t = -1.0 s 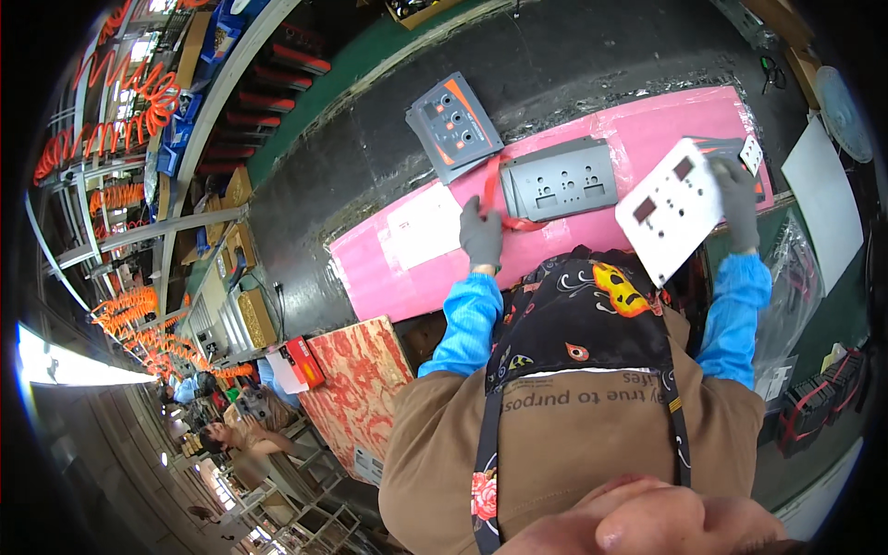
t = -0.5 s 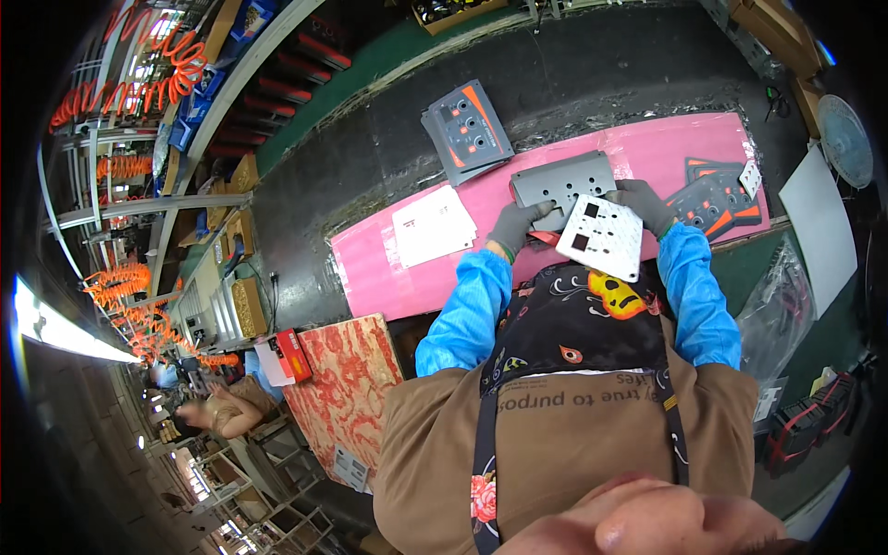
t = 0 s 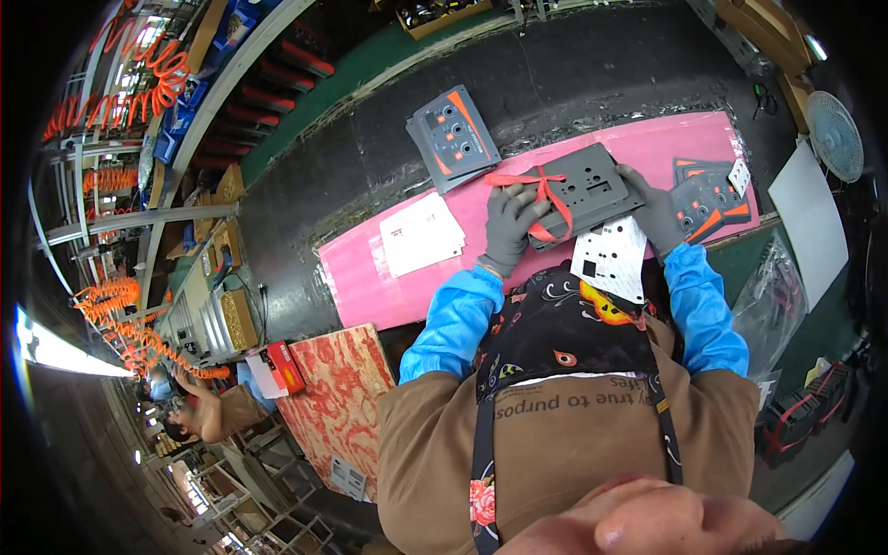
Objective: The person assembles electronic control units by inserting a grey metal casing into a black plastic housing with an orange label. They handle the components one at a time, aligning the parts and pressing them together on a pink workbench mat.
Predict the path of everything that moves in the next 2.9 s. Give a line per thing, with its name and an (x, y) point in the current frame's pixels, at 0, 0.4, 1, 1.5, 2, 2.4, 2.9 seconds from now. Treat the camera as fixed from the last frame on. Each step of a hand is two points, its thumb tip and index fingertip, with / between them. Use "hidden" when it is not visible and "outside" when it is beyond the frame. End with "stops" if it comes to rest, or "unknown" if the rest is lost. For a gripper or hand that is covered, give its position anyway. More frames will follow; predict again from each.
stack of grey metal casings: (580, 191) (578, 193) (556, 174) (575, 184) (587, 182) (564, 199) (555, 196)
white-backed label panel with cutouts: (610, 258) (606, 252) (611, 248) (638, 259) (628, 286) (610, 260) (584, 239)
red tie ribbon: (542, 191) (545, 192) (565, 181) (602, 199) (627, 196) (619, 209) (659, 166)
left hand: (537, 219)/(545, 203) (538, 219)/(546, 198) (581, 208)/(582, 183) (627, 235)/(626, 208) (612, 194)/(608, 179) (541, 194)/(537, 192) (529, 200)/(522, 205)
right hand: (631, 200)/(620, 169) (627, 200)/(620, 167) (611, 207)/(598, 209) (640, 213)/(623, 211) (636, 199)/(628, 190) (616, 176)/(606, 162) (685, 134)/(680, 135)

